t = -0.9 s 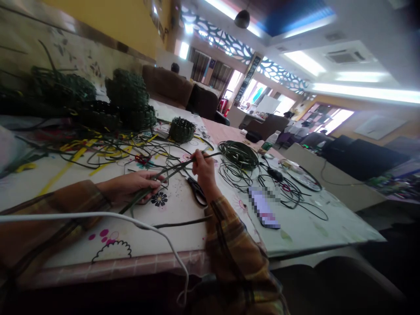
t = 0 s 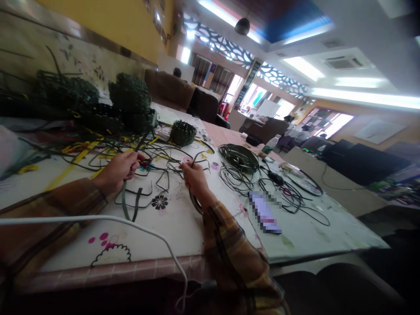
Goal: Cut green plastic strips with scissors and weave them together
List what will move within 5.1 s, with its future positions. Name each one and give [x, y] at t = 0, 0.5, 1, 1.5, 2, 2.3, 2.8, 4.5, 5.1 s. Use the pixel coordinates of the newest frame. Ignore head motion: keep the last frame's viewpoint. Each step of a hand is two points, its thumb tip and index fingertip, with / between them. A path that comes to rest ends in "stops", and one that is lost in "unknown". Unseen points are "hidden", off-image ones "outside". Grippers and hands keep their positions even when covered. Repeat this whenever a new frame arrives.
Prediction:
wide green plastic strip: [125, 186] [126, 174] [125, 175] [127, 176] [125, 172] [126, 175] [126, 176] [113, 171] [139, 190]
thin green plastic strip: [187, 186] [171, 222] [173, 202] [188, 172] hidden hidden hidden hidden hidden
long dark green plastic strip: hidden hidden hidden hidden [177, 156] [164, 123] [168, 141] [177, 170] [144, 181]
left hand: [140, 155]/[145, 159] [133, 150]/[133, 152] [136, 153]/[136, 156] [136, 154]/[137, 156] [129, 150]/[130, 152] [132, 152]/[135, 153] [134, 154]/[136, 156] [115, 138]/[118, 143] [157, 172]/[157, 178]
right hand: [182, 164]/[181, 169] [192, 167]/[194, 172] [207, 160]/[207, 165] [211, 158]/[216, 152] [172, 148]/[172, 149] [188, 99]/[190, 102] [190, 116]/[185, 122] [177, 161]/[178, 159] [178, 149]/[176, 162]

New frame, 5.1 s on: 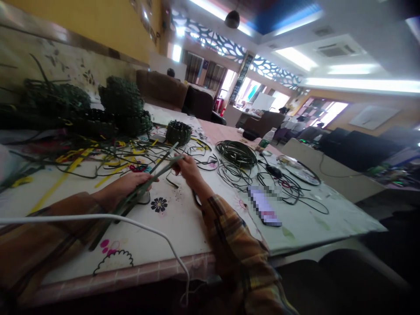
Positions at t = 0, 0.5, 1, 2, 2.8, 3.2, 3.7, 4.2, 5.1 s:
wide green plastic strip: [136, 194] [133, 200] [126, 223] [121, 224] [125, 224] [132, 224] [129, 212] [124, 231] [114, 224]
long dark green plastic strip: [141, 186] [133, 192] [148, 231] [146, 250] [129, 245] [104, 240] [79, 194] [87, 194] [90, 213]
left hand: [153, 176]/[154, 181] [159, 181]/[156, 188] [159, 176]/[157, 186] [158, 175]/[156, 185] [152, 170]/[152, 172] [152, 169]/[158, 170] [142, 166]/[150, 167] [157, 175]/[156, 182] [156, 175]/[149, 184]
right hand: [173, 151]/[172, 163] [172, 160]/[167, 157] [166, 156]/[163, 164] [164, 156]/[162, 166] [171, 156]/[168, 161] [157, 169]/[156, 176] [150, 176]/[151, 165] [153, 170]/[154, 175] [157, 167]/[158, 174]

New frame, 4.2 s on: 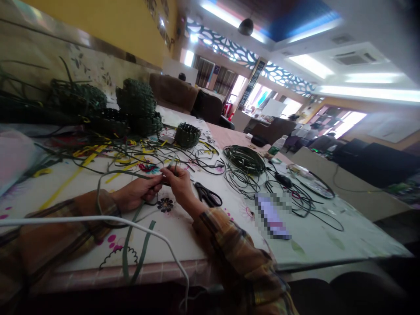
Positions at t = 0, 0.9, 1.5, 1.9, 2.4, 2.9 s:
wide green plastic strip: [131, 227] [122, 220] [125, 211] [127, 207] [132, 200] [129, 182]
long dark green plastic strip: [100, 188] [101, 207] [95, 156] [76, 157] [76, 158] [67, 156]
right hand: [162, 169]/[163, 174] [166, 167]/[166, 175] [161, 174]/[163, 180] [160, 173]/[163, 180] [164, 171]/[165, 176] [177, 161]/[169, 167]

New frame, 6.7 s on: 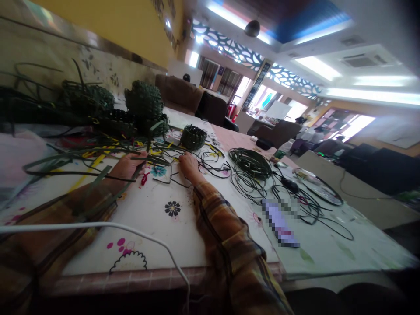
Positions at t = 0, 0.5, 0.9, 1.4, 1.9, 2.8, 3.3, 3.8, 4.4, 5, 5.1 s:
wide green plastic strip: hidden hidden hidden [125, 223] [122, 224] [129, 203] [139, 214] [164, 189] [178, 165] [183, 140] [167, 152]
long dark green plastic strip: hidden hidden hidden [75, 169] [73, 169] [82, 164] [86, 176] [141, 234] [142, 247] [138, 249] [140, 229]
short yellow plastic tie: [177, 159] [179, 156] [176, 152] [171, 178] hidden hidden hidden hidden hidden hidden hidden
right hand: [183, 160]/[180, 162] [183, 158]/[181, 160] [180, 157]/[177, 158] [173, 178]/[173, 180] [172, 179]/[173, 179] [170, 181]/[171, 181] [170, 180]/[169, 184] [169, 184]/[161, 185] [172, 184]/[165, 187] stops

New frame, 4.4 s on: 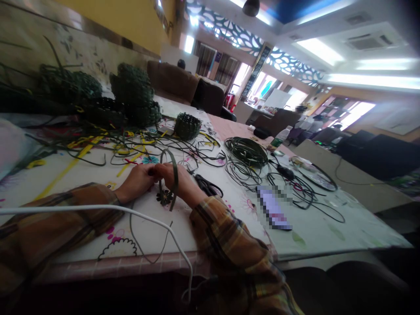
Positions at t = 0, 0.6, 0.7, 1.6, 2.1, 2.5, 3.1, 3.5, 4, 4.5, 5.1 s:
wide green plastic strip: [169, 153] [173, 126] [156, 140] [125, 209] [124, 211] [120, 210] [76, 198] [110, 209] [108, 211] [90, 198] [75, 198]
long dark green plastic strip: [133, 234] [129, 237] [130, 217] [98, 118] [96, 119] [111, 121] [89, 112] [99, 108] [93, 110] [94, 156] [109, 104]
left hand: [162, 177]/[160, 178] [166, 177]/[160, 180] [167, 176]/[160, 179] [164, 169]/[159, 170] [165, 169]/[158, 171] [166, 173]/[161, 173] [164, 170]/[160, 173] [165, 169]/[158, 166] [164, 166]/[156, 166] [161, 166]/[155, 168] [161, 164]/[156, 166]
right hand: [164, 173]/[157, 176] [165, 175]/[156, 176] [165, 173]/[158, 175] [160, 167]/[160, 166] [161, 168]/[158, 173] [165, 171]/[153, 169] [161, 166]/[161, 169] [162, 167]/[163, 171] [162, 168]/[162, 173] [162, 174]/[156, 179] [158, 171]/[155, 174]

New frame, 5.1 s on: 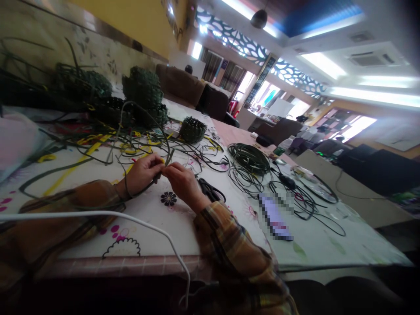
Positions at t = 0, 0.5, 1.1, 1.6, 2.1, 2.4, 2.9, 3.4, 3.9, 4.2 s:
wide green plastic strip: [85, 194] [130, 203] [151, 224] [178, 223] [142, 219] [138, 221] [132, 216] [122, 227] [128, 227] [133, 227]
long dark green plastic strip: [125, 105] [150, 100] [153, 154] [106, 154] [114, 150] [91, 160] [102, 169] [118, 178] [128, 137] [124, 136]
short yellow plastic tie: [163, 163] [166, 166] [168, 170] [169, 166] [170, 166] [170, 166] [169, 169] [169, 175] [168, 169] hidden
left hand: [168, 166]/[163, 167] [168, 168]/[165, 165] [169, 172]/[166, 163] [170, 170]/[163, 162] [170, 171]/[166, 164] [170, 169]/[168, 167] [171, 172]/[168, 170] [172, 178]/[171, 178] [171, 168]/[165, 175] [168, 165]/[162, 174]
right hand: [165, 172]/[161, 176] [168, 171]/[162, 165] [169, 168]/[170, 176] [162, 174]/[165, 178] [165, 173]/[169, 178] [166, 174]/[170, 177] [173, 166]/[172, 169] [172, 167]/[171, 174] [169, 165]/[170, 168] [164, 170]/[166, 176]

